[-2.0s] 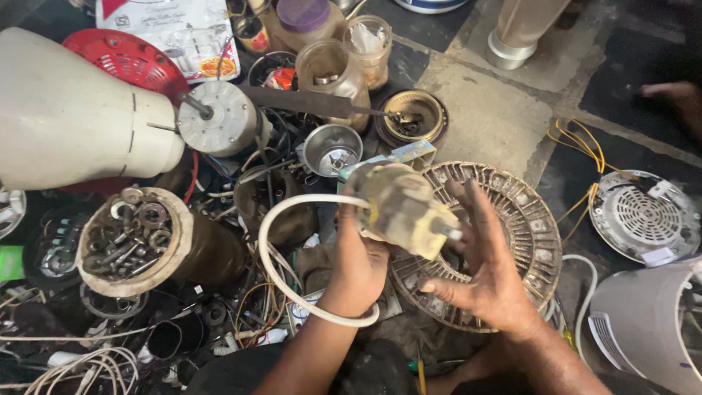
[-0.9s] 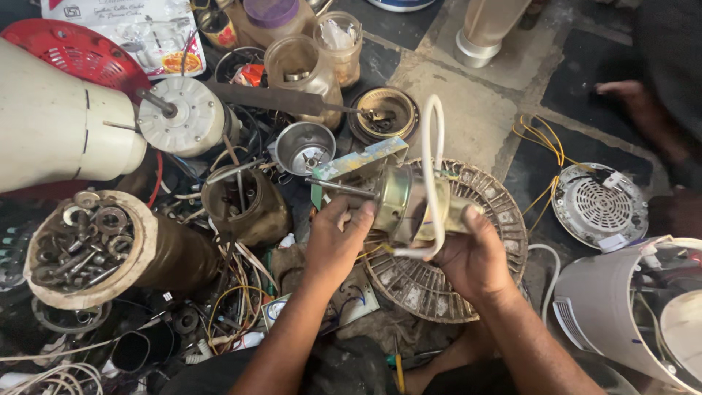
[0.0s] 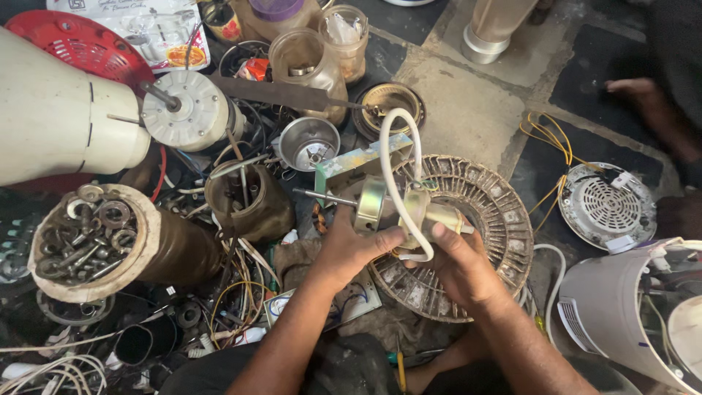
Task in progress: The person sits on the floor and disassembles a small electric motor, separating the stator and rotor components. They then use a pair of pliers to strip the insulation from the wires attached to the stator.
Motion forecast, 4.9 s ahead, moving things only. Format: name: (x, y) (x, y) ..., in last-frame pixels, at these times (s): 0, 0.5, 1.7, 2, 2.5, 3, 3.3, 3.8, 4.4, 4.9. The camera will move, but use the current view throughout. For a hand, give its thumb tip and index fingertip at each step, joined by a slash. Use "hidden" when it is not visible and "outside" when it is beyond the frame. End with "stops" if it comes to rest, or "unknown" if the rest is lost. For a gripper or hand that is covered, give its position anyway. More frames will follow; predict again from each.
rotor shaft with brass-coloured end cover: (369, 205) (360, 209) (355, 207) (356, 205) (358, 207) (363, 209) (358, 211) (365, 209) (355, 208) (357, 206)
left hand: (398, 234)/(377, 185) (392, 230)/(368, 184) (391, 239)/(361, 178) (385, 237)/(362, 177) (384, 238)/(362, 178) (395, 240)/(363, 176) (385, 242)/(358, 177) (390, 239)/(361, 180) (382, 214)/(358, 188) (389, 213)/(352, 181)
right hand: (441, 227)/(419, 208) (436, 227)/(417, 211) (441, 244)/(416, 211) (450, 244)/(418, 213) (448, 246)/(417, 216) (446, 244)/(427, 211) (452, 247)/(418, 227) (461, 236)/(421, 218) (452, 196)/(405, 207) (403, 246)/(436, 187)

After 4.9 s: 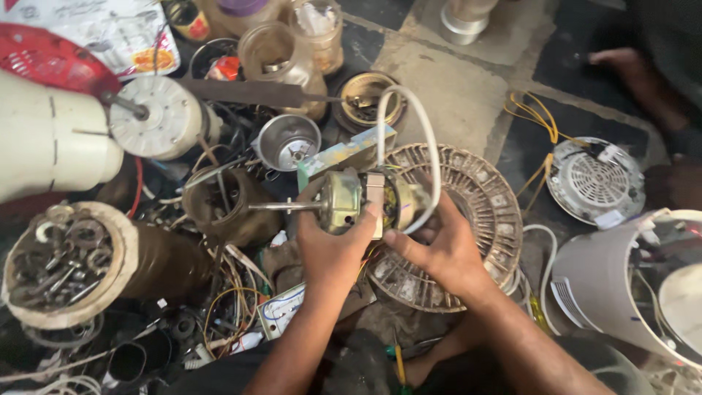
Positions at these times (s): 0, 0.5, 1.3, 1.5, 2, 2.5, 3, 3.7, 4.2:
motor stator with rear housing and white cable: (386, 204) (386, 200) (386, 200) (389, 201) (379, 200) (369, 205) (404, 219) stops
rotor shaft with brass-coloured end cover: (340, 203) (338, 202) (337, 202) (340, 202) (329, 202) (314, 204) (349, 221) (361, 229) (348, 223)
left hand: (373, 207)/(333, 178) (371, 213)/(345, 181) (368, 241)/(327, 174) (376, 245)/(325, 174) (368, 225)/(330, 179) (361, 242)/(310, 166) (391, 254)/(336, 177) (402, 254)/(346, 194) (391, 261)/(331, 180)
right hand: (390, 239)/(419, 175) (393, 228)/(416, 178) (389, 234)/(425, 170) (391, 236)/(424, 174) (376, 246)/(435, 177) (459, 224)/(453, 177) (460, 211)/(441, 207) (434, 213)/(430, 206) (441, 224)/(434, 198)

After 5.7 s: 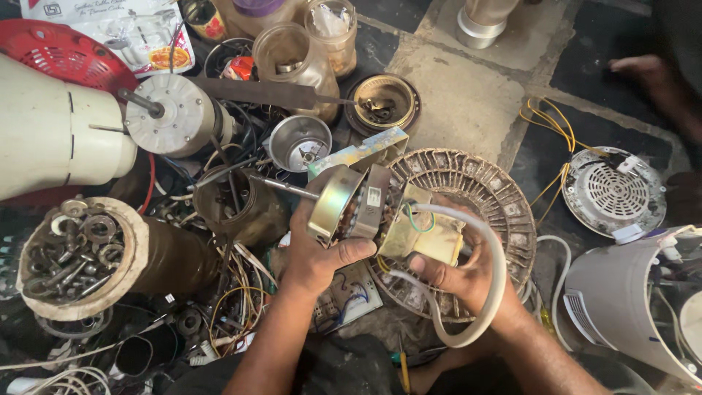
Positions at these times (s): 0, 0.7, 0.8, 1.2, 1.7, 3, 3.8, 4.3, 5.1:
motor stator with rear housing and white cable: (395, 217) (396, 214) (397, 213) (410, 217) (410, 214) (388, 233) (405, 226) (407, 231) (386, 235)
rotor shaft with brass-coloured end cover: (332, 204) (337, 201) (335, 197) (342, 204) (352, 208) (344, 190) (364, 177) (379, 185) (361, 174)
left hand: (370, 248)/(342, 170) (373, 239)/(352, 173) (368, 240)/(354, 172) (379, 244)/(347, 174) (396, 239)/(354, 172) (372, 237)/(370, 191) (371, 218)/(373, 177) (389, 226)/(365, 172) (350, 196)/(363, 188)
right hand: (415, 266)/(432, 204) (417, 255)/(435, 204) (423, 260)/(431, 210) (450, 252)/(422, 211) (436, 259)/(425, 191) (393, 289)/(420, 239) (450, 254)/(420, 220) (437, 279)/(421, 212) (468, 245)/(451, 230)

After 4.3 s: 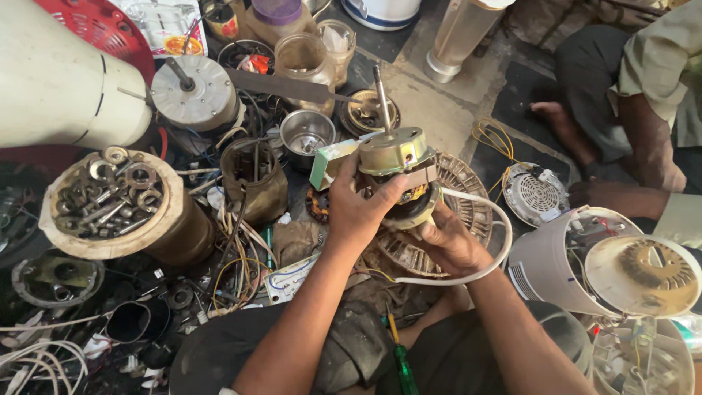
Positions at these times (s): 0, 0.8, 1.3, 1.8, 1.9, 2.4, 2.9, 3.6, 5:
motor stator with rear housing and white cable: (406, 194) (385, 200) (387, 209) (392, 221) (392, 222) (396, 224) (405, 209) (410, 218) (429, 218)
rotor shaft with brass-coloured end cover: (392, 151) (373, 147) (373, 156) (385, 173) (386, 176) (390, 178) (377, 168) (390, 167) outside
left hand: (401, 181)/(378, 144) (366, 161)/(369, 161) (384, 181)/(372, 166) (374, 197)/(366, 164) (378, 199)/(371, 170) (384, 198)/(376, 171) (380, 197)/(364, 164) (393, 193)/(387, 170) (445, 243)/(422, 180)
right hand: (429, 230)/(407, 189) (449, 207)/(432, 201) (438, 207)/(432, 206) (435, 220)/(433, 216) (435, 222)/(432, 217) (432, 213)/(431, 213) (410, 243)/(412, 210) (437, 262)/(411, 212) outside/(681, 76)

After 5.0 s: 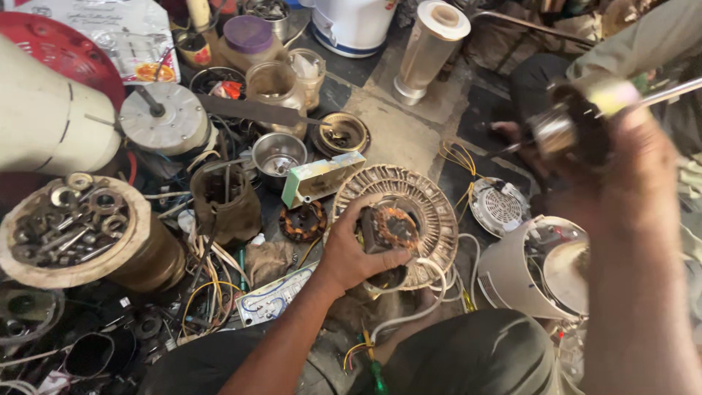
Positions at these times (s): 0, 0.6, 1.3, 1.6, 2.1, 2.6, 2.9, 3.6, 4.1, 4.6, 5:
motor stator with rear housing and white cable: (391, 233) (339, 221) (384, 231) (415, 239) (422, 231) (416, 223) (442, 231) (404, 223) (402, 215) stops
rotor shaft with brass-coloured end cover: (598, 115) (436, 193) (441, 202) (440, 201) (430, 189) stops
left hand: (407, 256)/(382, 197) (326, 205)/(324, 179) (393, 199)/(369, 185) (449, 209)/(408, 198) (459, 202)/(421, 202) (447, 213)/(403, 179) (488, 261)/(457, 212) (385, 252)/(385, 223) (409, 218)/(395, 208) (397, 199)/(386, 206) (399, 202)/(386, 201)
right hand: (644, 116)/(581, 94) (428, 179)/(426, 189) (460, 187)/(451, 185) (454, 199)/(460, 189) (469, 204)/(452, 211) (453, 200)/(411, 192) (443, 199)/(411, 198) (438, 202)/(400, 192) (435, 205)/(399, 191) (437, 208)/(411, 192) (434, 212)/(415, 192)

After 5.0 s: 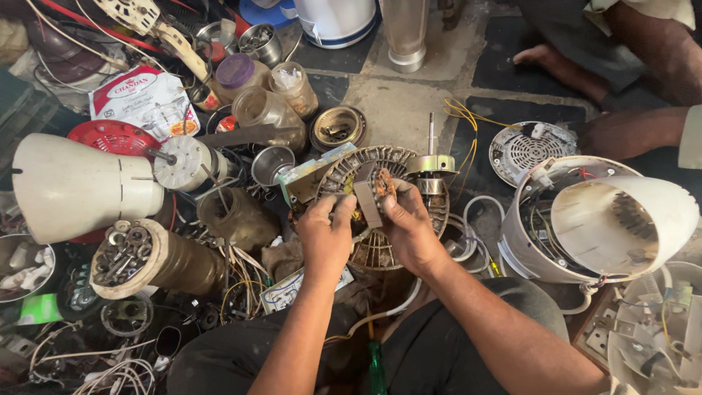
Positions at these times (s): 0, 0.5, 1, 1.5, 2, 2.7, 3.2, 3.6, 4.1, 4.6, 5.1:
motor stator with rear housing and white cable: (367, 206) (372, 211) (378, 211) (378, 210) (372, 207) (367, 283) (286, 308) (244, 330) (349, 247) (379, 233) (390, 222)
left hand: (351, 198)/(346, 198) (359, 208)/(354, 203) (371, 213)/(370, 203) (372, 209)/(366, 199) (365, 209)/(356, 204) (360, 257)/(364, 236) (232, 308)/(262, 296) (175, 354)/(209, 317) (317, 220)/(337, 216) (352, 170)/(365, 185) (345, 196)/(368, 191)
right hand: (392, 199)/(385, 180) (400, 192)/(375, 190) (408, 190)/(378, 189) (406, 190)/(378, 189) (400, 192)/(377, 188) (371, 233)/(350, 234) (449, 231)/(440, 236) (379, 380)/(373, 335) (434, 285)/(442, 280) (412, 210)/(377, 217) (417, 211)/(388, 213)

